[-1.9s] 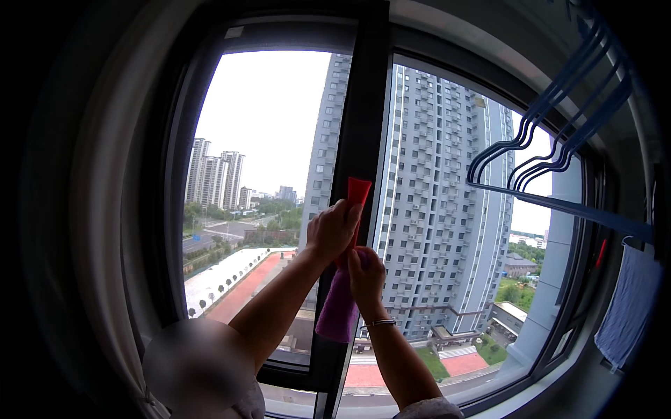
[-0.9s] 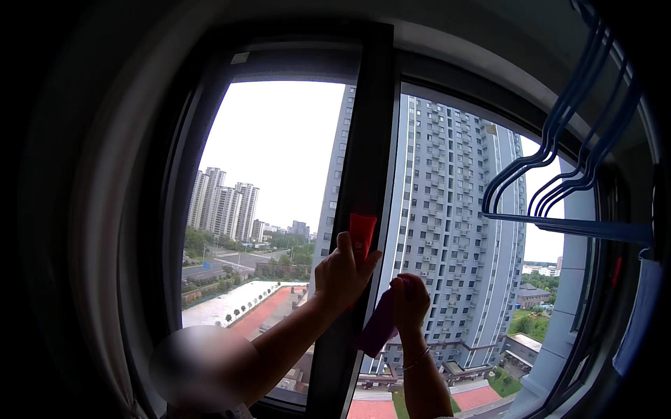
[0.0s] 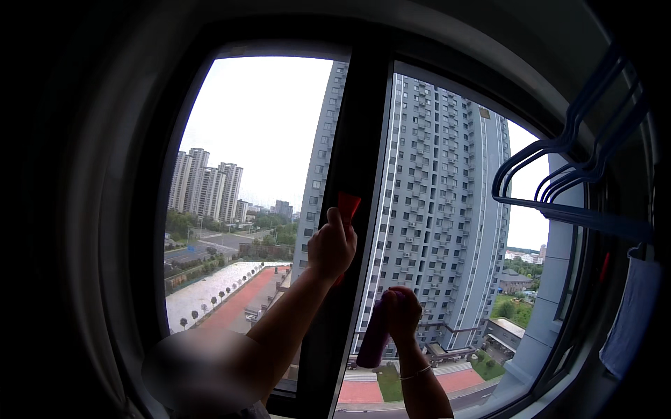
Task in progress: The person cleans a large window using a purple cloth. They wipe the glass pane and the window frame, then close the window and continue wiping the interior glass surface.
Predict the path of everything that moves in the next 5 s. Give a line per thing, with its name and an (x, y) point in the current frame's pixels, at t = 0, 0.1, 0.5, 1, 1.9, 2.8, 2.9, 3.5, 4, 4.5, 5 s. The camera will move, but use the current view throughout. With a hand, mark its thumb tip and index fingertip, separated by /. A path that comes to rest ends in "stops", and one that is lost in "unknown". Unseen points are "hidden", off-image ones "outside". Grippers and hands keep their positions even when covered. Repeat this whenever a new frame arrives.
purple cloth: (375, 331) (377, 336) (388, 345) (386, 345) (400, 365) (389, 372) (393, 377) (344, 364) (360, 384) outside outside
dark-framed window sash: (250, 215) (250, 215) (250, 215) (250, 215) (250, 215) (242, 225) (238, 226) (180, 227) (87, 204) (53, 182) (47, 214)
window handle with red cover: (343, 233) (341, 233) (346, 238) (313, 243) (293, 248) (286, 267) (279, 269) (170, 279) hidden hidden hidden
left hand: (350, 227)/(336, 219) (348, 226)/(335, 219) (350, 229)/(345, 190) (312, 233)/(308, 208) (312, 279)/(308, 262) (323, 285)/(308, 267) (317, 287)/(301, 271) (155, 283)/(170, 276) unknown
right hand: (388, 293)/(390, 289) (391, 298)/(392, 294) (399, 305)/(401, 302) (404, 301)/(403, 298) (417, 323)/(416, 321) (413, 324)/(410, 322) (414, 331)/(410, 329) (367, 317)/(359, 317) (398, 318)/(377, 316) (204, 403)/(186, 368) (202, 395)/(197, 359)

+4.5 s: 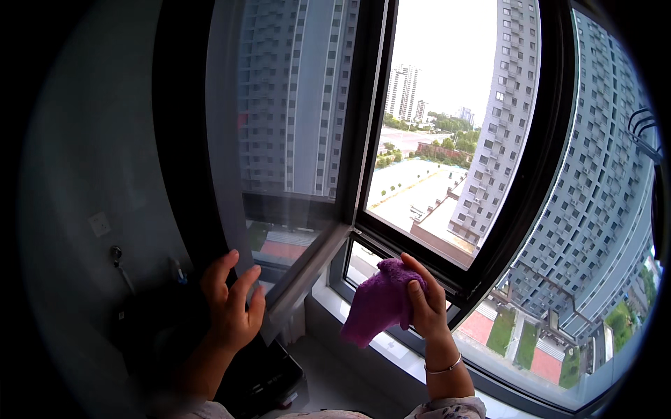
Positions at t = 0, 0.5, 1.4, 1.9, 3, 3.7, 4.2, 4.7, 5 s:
purple cloth: (380, 301) (368, 302) (361, 285) (339, 305) (156, 276) (166, 286) (279, 301) (351, 294) (371, 299)
dark-framed window sash: (288, 120) (267, 140) (254, 154) (254, 160) (271, 122) (280, 129) (393, 166) (442, 144) (447, 150)
left hand: (255, 286)/(256, 271) (208, 254)/(211, 239) (180, 250)/(159, 231) (324, 294)/(334, 289) (138, 257)/(150, 251) (142, 271)/(157, 261) (247, 279)/(269, 269) (331, 278)/(345, 269) (355, 279)/(366, 272)
right hand: (411, 283)/(404, 256) (403, 277)/(406, 250) (381, 254)/(357, 258) (350, 270)/(335, 278) (198, 257)/(219, 245) (232, 290)/(251, 280) (404, 320)/(410, 298) (464, 294)/(487, 272) (473, 290)/(487, 283)

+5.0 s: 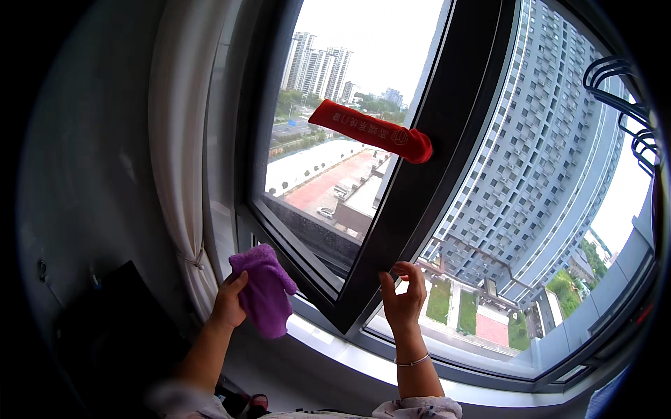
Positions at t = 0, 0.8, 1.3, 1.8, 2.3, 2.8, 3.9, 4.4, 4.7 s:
purple cloth: (265, 290) (323, 301) (339, 282) (337, 254) (340, 263) (341, 260) (328, 255) (277, 224) (259, 212)
dark-framed window sash: (341, 115) (353, 135) stops
left hand: (242, 269)/(257, 260) (312, 281)/(329, 277) (314, 271)/(322, 269) (323, 250)/(319, 229) (341, 269)/(343, 253) (348, 269)/(348, 251) (322, 264)/(324, 251) (280, 230)/(271, 212) (262, 219)/(256, 204)
right hand: (381, 273)/(398, 264) (352, 300)/(346, 299) (365, 290)/(363, 287) (357, 266)/(362, 257) (368, 272)/(374, 259) (385, 265)/(385, 260) (336, 286)/(341, 264) (283, 260)/(286, 232) (266, 246)/(268, 222)

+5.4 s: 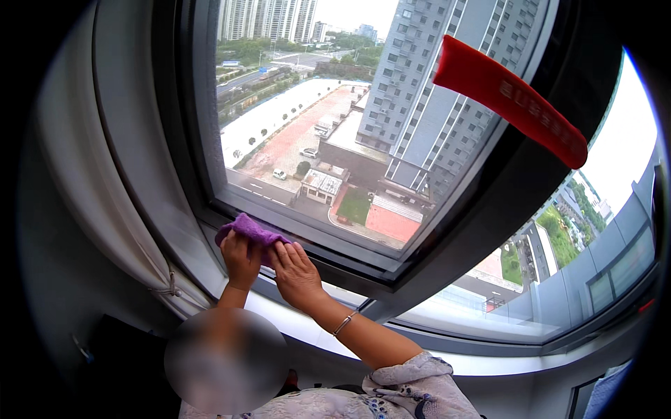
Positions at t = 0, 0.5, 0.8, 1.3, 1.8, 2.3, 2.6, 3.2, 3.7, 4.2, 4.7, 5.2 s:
purple cloth: (255, 237) (349, 275) (358, 285) (377, 263) (415, 191) (406, 185) (433, 92) (389, 87) (308, 51) (225, 97) (262, 179) (326, 139)
left hand: (260, 243)/(252, 228) (351, 282)/(344, 269) (359, 293)/(361, 280) (369, 276)/(375, 257) (412, 218)/(417, 184) (404, 219)/(404, 182) (442, 138)/(446, 90) (400, 132)/(397, 72) (306, 85)/(296, 32) (224, 123)/(215, 87) (276, 198)/(266, 165) (332, 168)/(323, 123)
right hand: (280, 272)/(273, 247) (366, 312)/(368, 290) (370, 324)/(380, 298) (381, 294)/(400, 264) (422, 229)/(438, 197) (432, 225)/(441, 190) (454, 156)/(469, 110) (423, 159)/(437, 107) (327, 105)/(335, 51) (252, 136)/(230, 97) (295, 221)/(283, 188) (353, 202)/(360, 159)

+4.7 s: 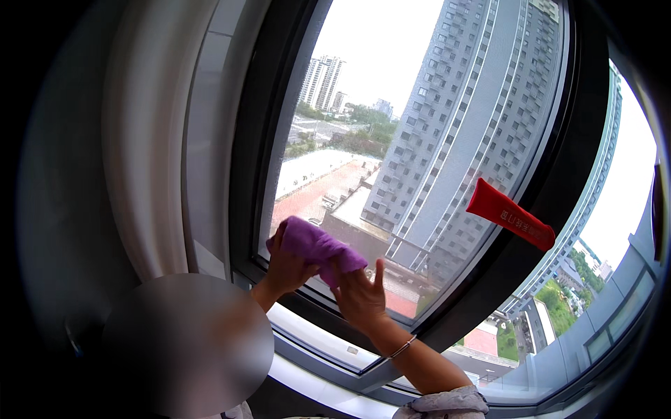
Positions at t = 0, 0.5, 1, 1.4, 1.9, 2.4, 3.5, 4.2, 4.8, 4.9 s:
purple cloth: (317, 249) (379, 227) (349, 303) (333, 291) (277, 268) (258, 247) (305, 20) (391, 87) outside outside
left hand: (325, 267)/(320, 238) (380, 250)/(379, 214) (353, 317)/(345, 297) (344, 297)/(333, 285) (291, 262)/(286, 261) (277, 246)/(270, 239) (327, 15)/(316, 2) (432, 102)/(408, 53) outside outside
right hand: (339, 288)/(336, 260) (392, 278)/(405, 246) (365, 338)/(365, 315) (358, 319)/(351, 300) (364, 337)/(359, 315) (358, 323)/(354, 302) (388, 282)/(387, 252) (454, 296)/(460, 279) (463, 284)/(472, 269) (462, 282)/(470, 269)

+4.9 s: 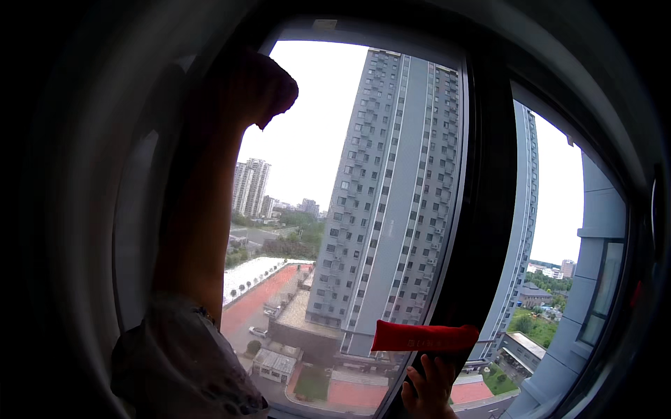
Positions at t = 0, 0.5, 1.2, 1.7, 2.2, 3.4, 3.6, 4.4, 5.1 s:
purple cloth: (247, 95) (389, 130) (467, 227) (454, 243) (445, 274) (452, 319) (457, 352) (463, 355) (449, 353)
dark-framed window sash: (341, 225) (341, 225) (341, 225) (341, 225) (341, 225) (341, 225) (341, 225) (328, 290) (325, 246)
left hand: (275, 90)/(263, 77) (409, 121)/(392, 94) (486, 247)/(493, 201) (443, 255)/(471, 205) (399, 288)/(428, 257) (390, 354)/(405, 333) (383, 379)/(395, 355) outside/(399, 415) (452, 394)/(448, 368)
right hand: (409, 383)/(413, 370) (393, 385)/(396, 370) (415, 412)/(412, 403) (473, 255)/(480, 217) (468, 302)/(463, 271) (445, 347)/(465, 318) (431, 379)/(447, 357) (445, 364)/(465, 332) (440, 364)/(460, 332)

